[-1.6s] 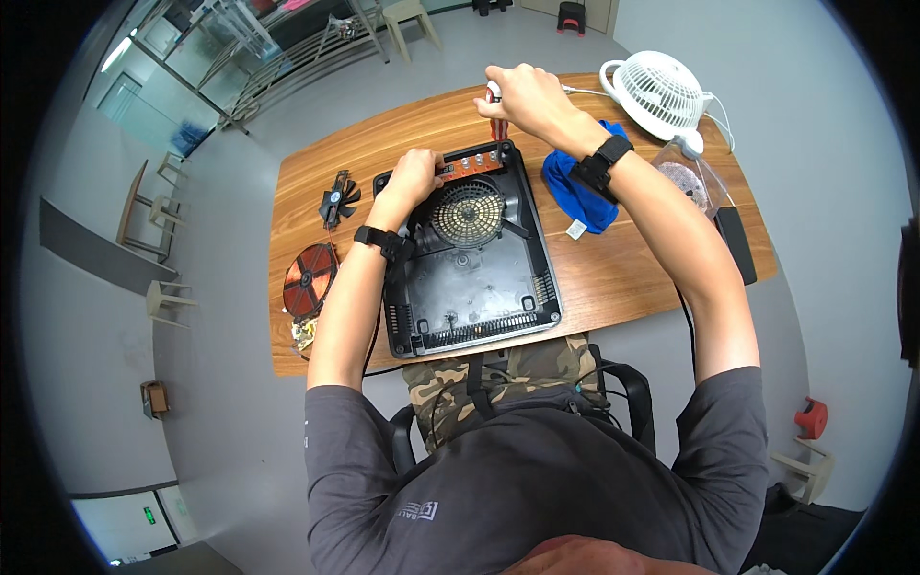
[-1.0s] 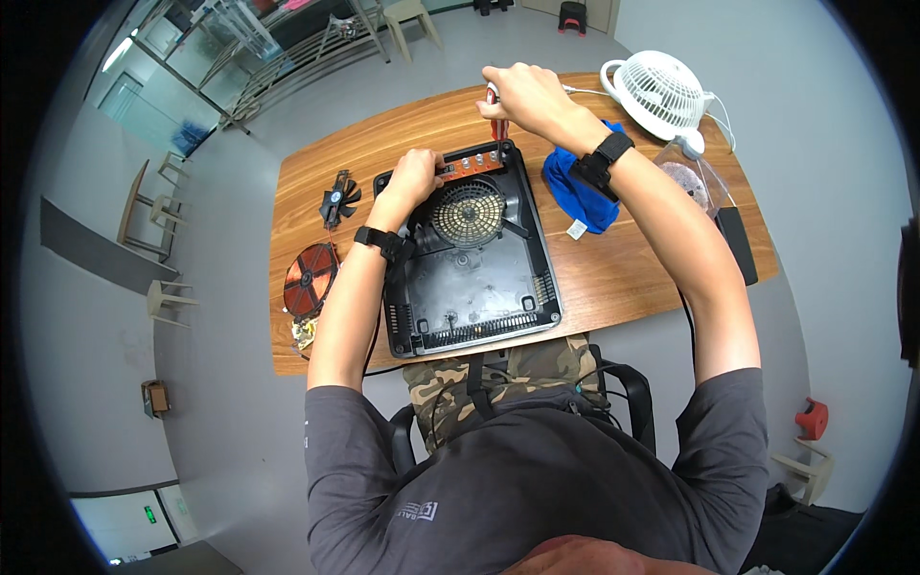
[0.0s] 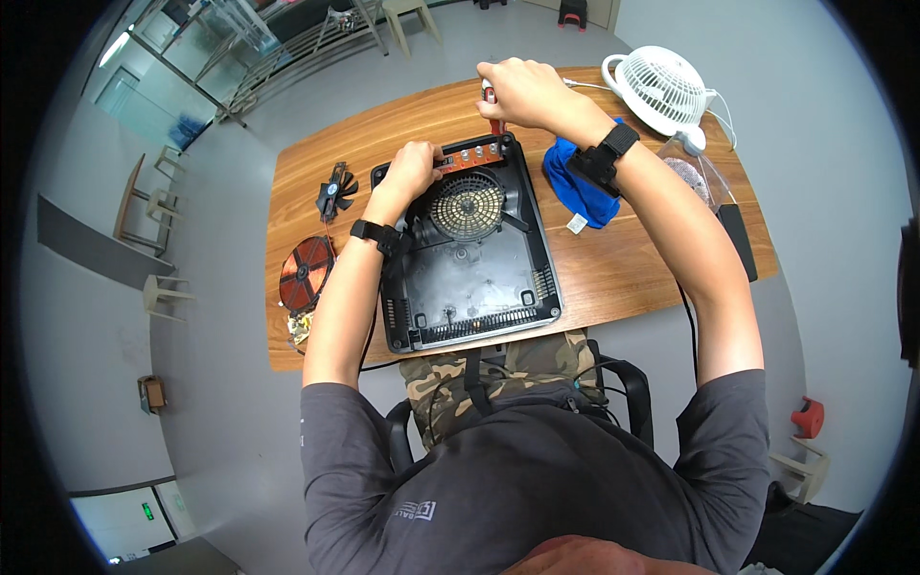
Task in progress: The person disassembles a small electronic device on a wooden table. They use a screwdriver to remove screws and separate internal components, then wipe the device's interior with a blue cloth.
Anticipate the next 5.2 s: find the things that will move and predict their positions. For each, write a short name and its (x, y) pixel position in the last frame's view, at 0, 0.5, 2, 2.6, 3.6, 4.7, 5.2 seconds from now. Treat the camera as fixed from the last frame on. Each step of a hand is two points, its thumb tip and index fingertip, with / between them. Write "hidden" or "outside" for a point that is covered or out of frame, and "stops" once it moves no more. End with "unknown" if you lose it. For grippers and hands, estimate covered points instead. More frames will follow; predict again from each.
left hand: (437, 175)/(438, 159) (437, 174)/(438, 158) (516, 253)/(512, 250) (361, 214)/(359, 212) (451, 143)/(450, 116) (502, 135)/(490, 125) (511, 137)/(494, 127)
right hand: (483, 100)/(494, 83) (473, 109)/(476, 99) (469, 101)/(473, 94) (470, 94)/(478, 85) (462, 102)/(472, 98) (479, 99)/(500, 83) (484, 103)/(499, 76)

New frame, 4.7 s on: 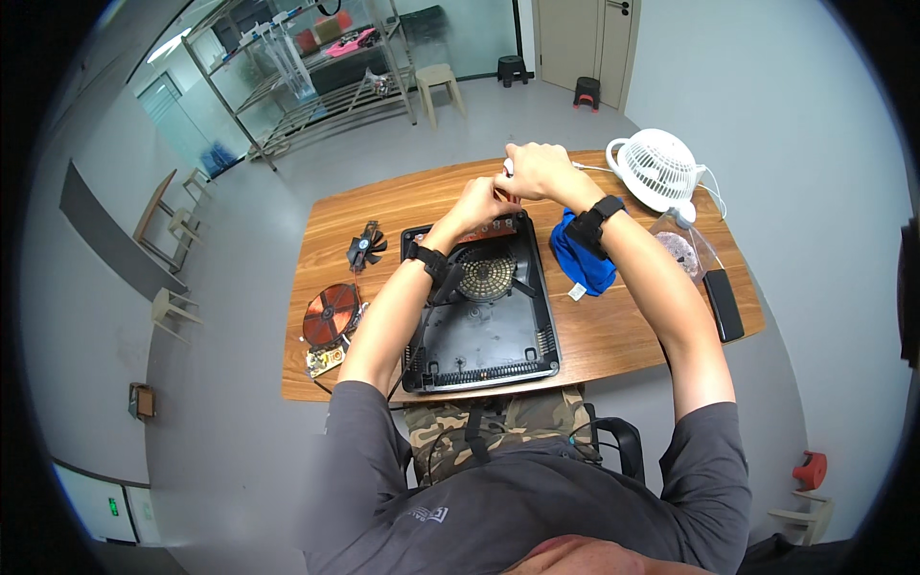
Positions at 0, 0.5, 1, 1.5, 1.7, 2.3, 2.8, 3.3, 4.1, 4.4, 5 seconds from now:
red-handled screwdriver: (512, 198) (515, 197) (516, 200) (512, 197) (517, 195) (516, 198) (519, 200) (532, 189) (572, 276) (567, 279) (562, 284)
left hand: (519, 211)/(509, 201) (527, 213)/(512, 204) (522, 212)/(512, 206) (525, 211)/(510, 204) (529, 210)/(514, 199) (527, 213)/(511, 205) (507, 230)/(509, 225) (516, 229)/(511, 223) (391, 257)/(390, 256) (396, 274)/(393, 270) (422, 243)/(419, 231)
right hand: (502, 177)/(521, 164) (506, 181)/(520, 158) (508, 185)/(523, 166) (501, 184)/(519, 162) (501, 182)/(521, 159) (507, 182)/(524, 159) (511, 181)/(516, 158) (531, 167)/(546, 150) (560, 252)/(571, 223) (554, 258)/(568, 229) (547, 241)/(562, 228)

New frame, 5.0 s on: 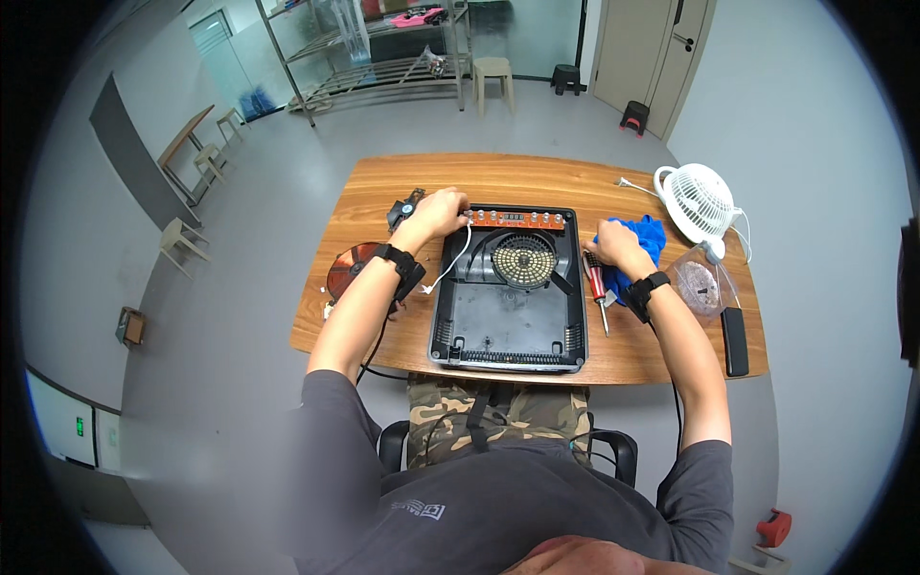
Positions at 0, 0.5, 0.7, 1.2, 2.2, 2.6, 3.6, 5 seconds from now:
narrow orange circuit board: (513, 218) (516, 213) (510, 206) (474, 168) (465, 184) stops
blue cloth: (640, 247) (640, 247) (640, 247) (640, 247) (640, 247) (640, 247) (650, 243) (548, 218)
left hand: (467, 221)/(466, 208) (477, 226)/(482, 211) (472, 217)/(477, 205) (440, 183)/(443, 172) (440, 191)/(443, 181) (450, 219)/(439, 216) (454, 247)/(435, 228) (514, 362)/(532, 290)
right hand: (587, 246)/(603, 237) (551, 229)/(553, 215) (549, 220)/(550, 214) (511, 184)/(512, 175) (494, 196)/(496, 187) (558, 204)/(569, 197) (595, 248)/(608, 242) (565, 248)/(559, 220)

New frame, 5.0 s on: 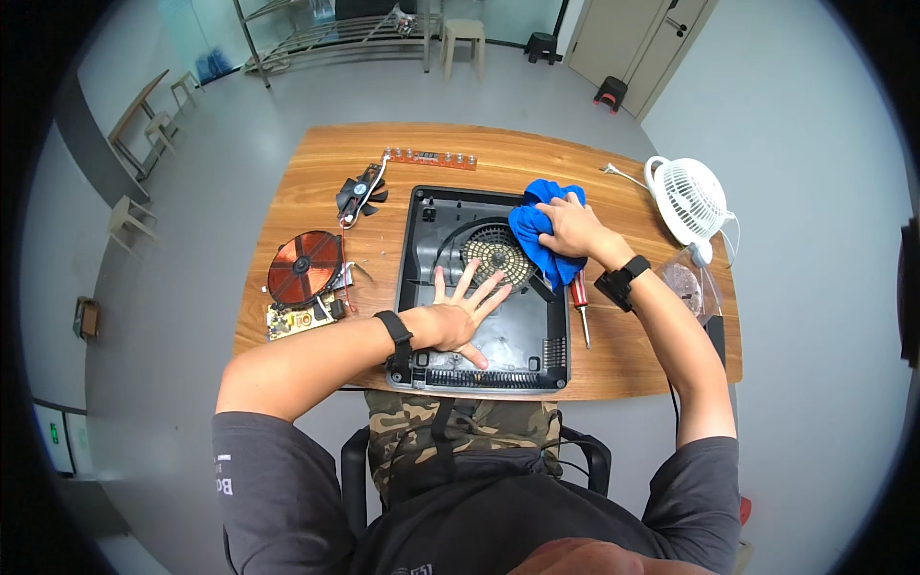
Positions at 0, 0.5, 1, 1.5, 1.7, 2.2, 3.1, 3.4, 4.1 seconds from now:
blue cloth: (545, 230) (543, 228) (544, 227) (545, 229) (547, 230) (549, 225) (547, 224) (556, 222) (527, 211)
right hand: (543, 241)/(537, 208) (544, 235)/(539, 208) (548, 231)/(539, 207) (544, 243)/(537, 204) (544, 257)/(536, 209) (547, 236)/(535, 202) (545, 247)/(535, 213) (542, 238)/(540, 208) (514, 233)/(505, 200)

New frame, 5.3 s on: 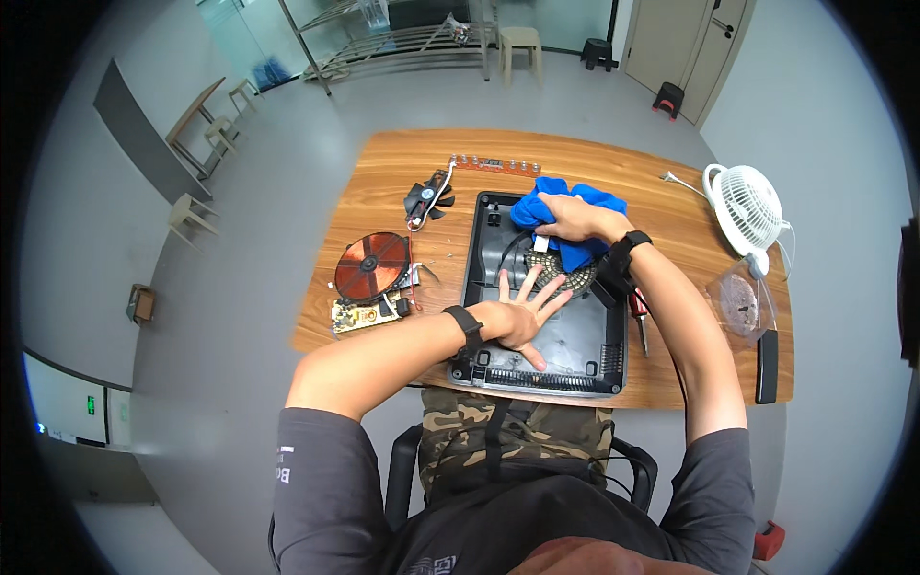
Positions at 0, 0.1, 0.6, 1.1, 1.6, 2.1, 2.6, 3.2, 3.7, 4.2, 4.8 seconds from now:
blue cloth: (568, 217) (568, 215) (538, 212) (537, 212) (535, 216) (515, 214) (518, 213) (514, 210) (513, 212) (509, 217) (505, 227)
right hand: (539, 234)/(541, 211) (535, 227)/(535, 205) (499, 235)/(500, 197) (500, 235)/(504, 209) (497, 218)/(500, 212) (474, 232)/(478, 205) (483, 242)/(487, 208) (471, 237)/(480, 208) (472, 233)/(477, 205) (482, 272)/(473, 247) (478, 291)/(470, 266)

